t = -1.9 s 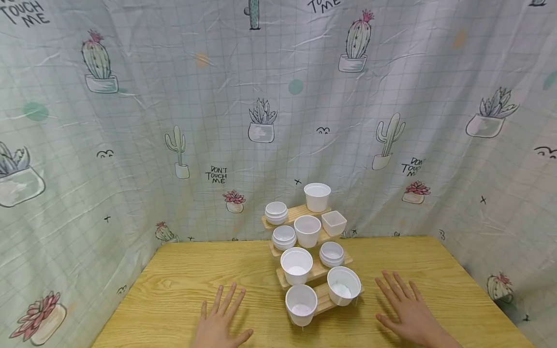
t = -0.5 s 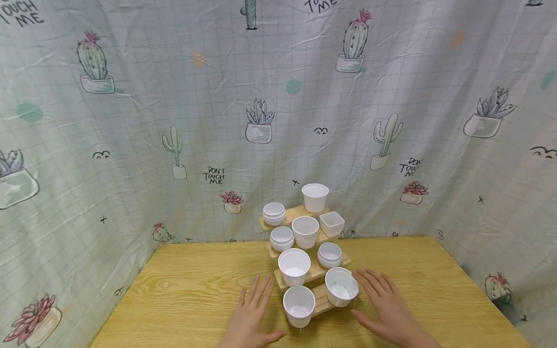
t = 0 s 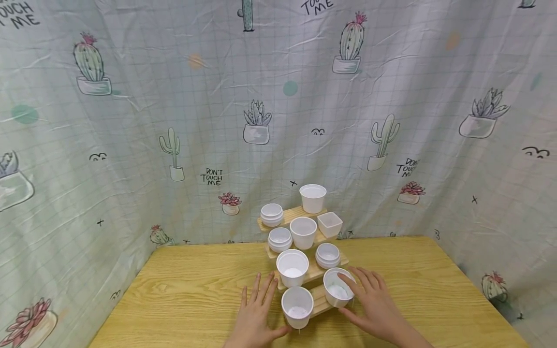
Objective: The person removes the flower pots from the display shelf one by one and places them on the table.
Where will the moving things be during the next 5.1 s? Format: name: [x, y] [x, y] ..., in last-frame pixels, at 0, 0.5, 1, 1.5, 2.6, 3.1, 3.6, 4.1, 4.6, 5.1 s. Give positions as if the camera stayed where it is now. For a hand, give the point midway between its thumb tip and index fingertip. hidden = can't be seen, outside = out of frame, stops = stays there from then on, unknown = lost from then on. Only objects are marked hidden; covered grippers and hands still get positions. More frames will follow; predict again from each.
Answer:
white round plastic flower pot: [339, 287] [339, 287] [339, 287] [341, 289] [361, 289] [376, 285] [387, 279] [392, 264] [392, 253] [390, 247]
right hand: [337, 293] [328, 293] [326, 291] [329, 292] [350, 290] [367, 287] [379, 280] [385, 264] [386, 253] [382, 245]

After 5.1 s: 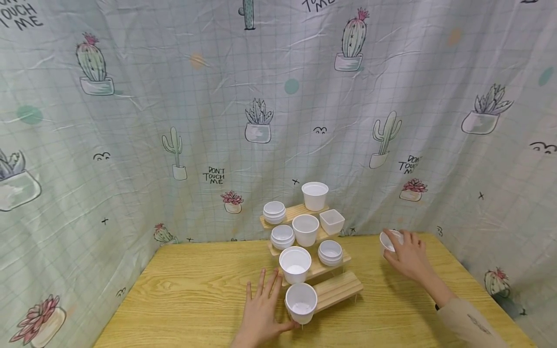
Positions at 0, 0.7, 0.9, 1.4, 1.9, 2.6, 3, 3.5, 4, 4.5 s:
white round plastic flower pot: [392, 244] [388, 241] [386, 242] [381, 243] stops
right hand: [384, 242] [376, 239] [375, 240] [369, 241] [367, 241] [368, 242] [369, 242] [375, 244] stops

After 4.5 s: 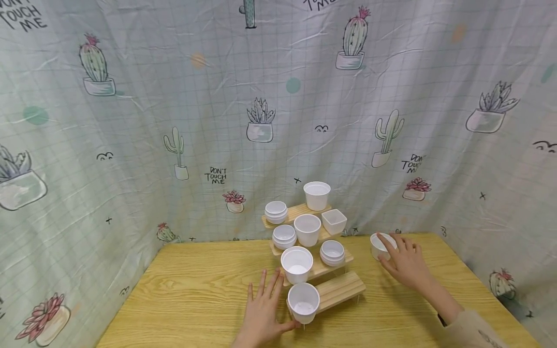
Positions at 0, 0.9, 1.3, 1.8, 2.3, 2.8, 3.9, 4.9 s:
right hand: [377, 247] [363, 261] [349, 274] [328, 293] [307, 308] [297, 314] [291, 319] [294, 322]

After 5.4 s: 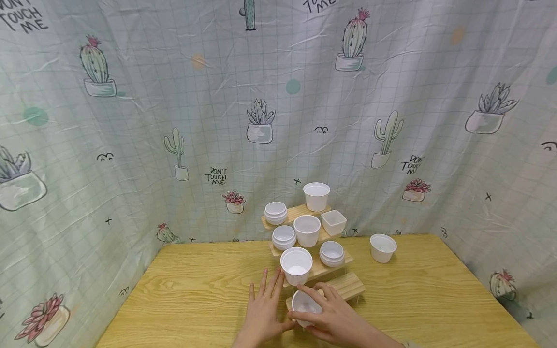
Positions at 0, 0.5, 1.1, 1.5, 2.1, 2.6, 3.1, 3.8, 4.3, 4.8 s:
white round plastic flower pot: [307, 307] [310, 308] [325, 307] [335, 305] [351, 297] [360, 293] [371, 287] [387, 276] [398, 271] [404, 268]
right hand: [296, 324] [297, 325] [309, 323] [320, 319] [337, 308] [346, 303] [357, 292] [373, 279] [383, 274] [392, 268]

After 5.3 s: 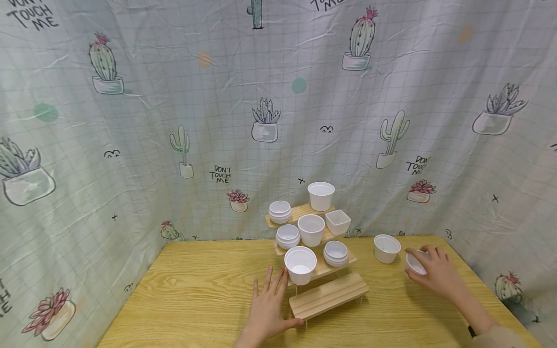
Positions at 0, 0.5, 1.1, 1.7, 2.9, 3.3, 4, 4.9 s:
white round plastic flower pot: [419, 264] [423, 258] [422, 253] [420, 253] [414, 250] stops
right hand: [406, 263] [412, 258] [411, 251] [410, 249] [403, 248] [402, 247] [402, 248] [398, 250]

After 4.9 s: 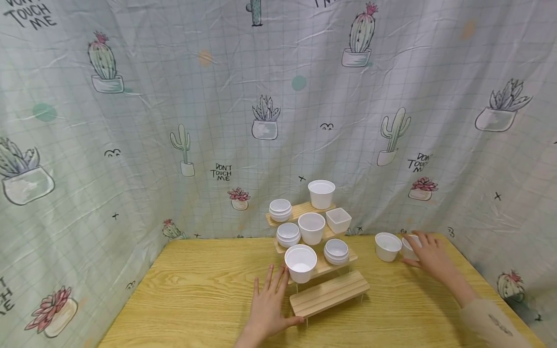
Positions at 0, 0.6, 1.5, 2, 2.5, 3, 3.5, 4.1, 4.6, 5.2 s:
small white ribbed flower pot: [336, 251] [336, 251] [336, 251] [336, 251] [336, 251] [336, 253] [335, 252] [337, 254] [342, 259] [349, 264]
right hand: [399, 249] [389, 250] [360, 258] [345, 259] [333, 256] [329, 255] [326, 256] [328, 258] [334, 262] [342, 267]

